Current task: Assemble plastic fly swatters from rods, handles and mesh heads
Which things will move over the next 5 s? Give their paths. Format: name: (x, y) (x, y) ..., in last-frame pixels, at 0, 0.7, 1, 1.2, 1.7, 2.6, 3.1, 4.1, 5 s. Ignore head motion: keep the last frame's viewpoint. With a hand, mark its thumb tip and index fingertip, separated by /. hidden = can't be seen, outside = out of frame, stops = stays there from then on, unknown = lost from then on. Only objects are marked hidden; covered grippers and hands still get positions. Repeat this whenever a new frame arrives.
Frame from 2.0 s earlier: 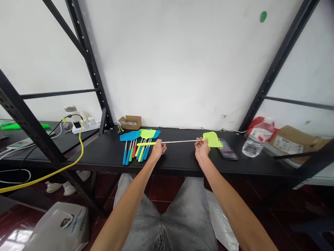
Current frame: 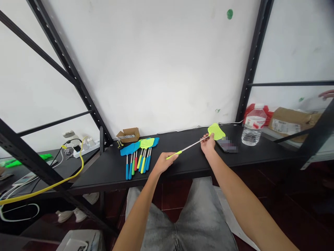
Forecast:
lime green telescopic fly swatter: (196, 143) (198, 143) (197, 138) (197, 132) (178, 122) (163, 124) (168, 123) (168, 117) (160, 127)
left hand: (177, 154)/(178, 160) (181, 160)/(184, 157) (182, 161)/(184, 155) (182, 160)/(184, 156) (181, 160)/(184, 155) (179, 161)/(184, 155) (179, 162)/(184, 155) (171, 150)/(168, 161) (171, 151)/(166, 161)
right hand: (214, 133)/(208, 135) (209, 130)/(205, 135) (204, 125)/(201, 126) (204, 115)/(199, 116) (180, 99)/(177, 108) (160, 104)/(159, 116) (166, 105)/(164, 116) (170, 98)/(167, 108) (158, 114)/(156, 123)

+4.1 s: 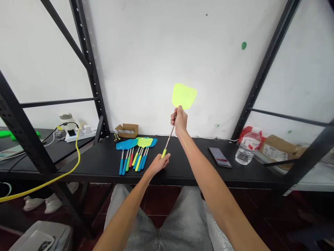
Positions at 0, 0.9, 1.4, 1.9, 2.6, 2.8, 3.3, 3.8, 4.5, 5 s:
lime green telescopic fly swatter: (175, 121) (165, 129) (164, 134) (172, 136) (187, 151) (188, 151) (188, 152) (190, 151) stops
left hand: (171, 153)/(165, 164) (170, 154)/(164, 163) (168, 158)/(163, 162) (170, 157)/(165, 164) (177, 162)/(174, 162) (176, 161)/(174, 162) (175, 157)/(175, 166) (176, 159)/(175, 167) (176, 160)/(175, 168) (177, 164)/(175, 169)
right hand: (181, 104)/(176, 113) (168, 116)/(163, 125) (165, 131)/(161, 139) (170, 137)/(167, 142) (184, 150)/(181, 153) (182, 152)/(181, 153) (183, 152)/(182, 153) (186, 151)/(184, 152) (191, 150)/(188, 150) (191, 150)/(188, 149)

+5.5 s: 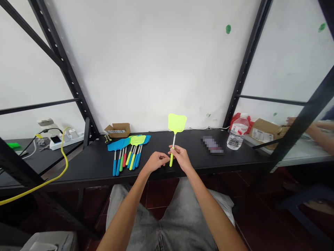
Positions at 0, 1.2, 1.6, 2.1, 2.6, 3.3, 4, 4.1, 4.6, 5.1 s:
lime green telescopic fly swatter: (174, 139) (182, 141) (184, 138) (190, 141) (191, 142) stops
right hand: (171, 149)/(169, 147) (180, 145)/(179, 143) (183, 143)/(182, 141) (192, 146)/(191, 145) (193, 147)/(192, 146) (193, 147)/(193, 147) (193, 147)/(193, 144) (194, 147)/(193, 144) (194, 145)/(193, 143) (185, 153)/(183, 152)

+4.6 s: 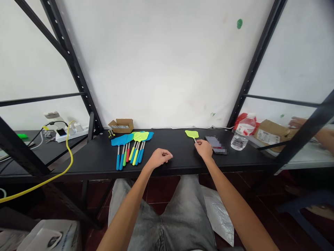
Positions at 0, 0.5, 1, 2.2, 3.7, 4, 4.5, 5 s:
lime green telescopic fly swatter: (140, 144) (140, 144) (139, 144) (145, 141) (167, 150) stops
left hand: (172, 156)/(171, 159) (172, 157)/(172, 160) (141, 148)/(141, 147) (143, 144)/(141, 146) (168, 147)/(166, 155) stops
right hand: (197, 144)/(196, 142) (187, 151)/(185, 150) (186, 152)/(184, 153) (185, 151)/(184, 153) (165, 141)/(166, 146) (166, 141)/(167, 146) stops

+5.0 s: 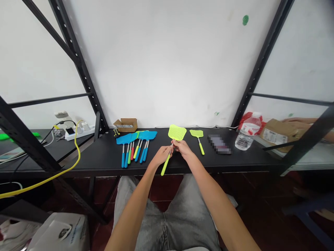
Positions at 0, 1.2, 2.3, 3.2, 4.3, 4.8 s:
right hand: (172, 139)/(172, 143) (172, 141)/(171, 146) (180, 133)/(181, 138) (172, 143)/(170, 147) (173, 136)/(173, 142) (176, 134)/(176, 139)

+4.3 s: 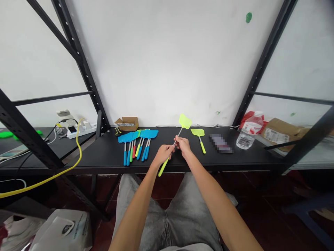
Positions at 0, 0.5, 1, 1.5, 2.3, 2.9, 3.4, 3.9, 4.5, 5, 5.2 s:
lime green telescopic fly swatter: (174, 144) (175, 145) (176, 146) (174, 142) (175, 143) (178, 140) (178, 136) (175, 137) (174, 139) stops
right hand: (175, 135)/(174, 140) (178, 133)/(177, 138) (181, 131)/(179, 137) (173, 140)/(172, 145) (176, 135)/(175, 140) (181, 128)/(180, 131) (179, 127)/(178, 131) (171, 139)/(171, 144) stops

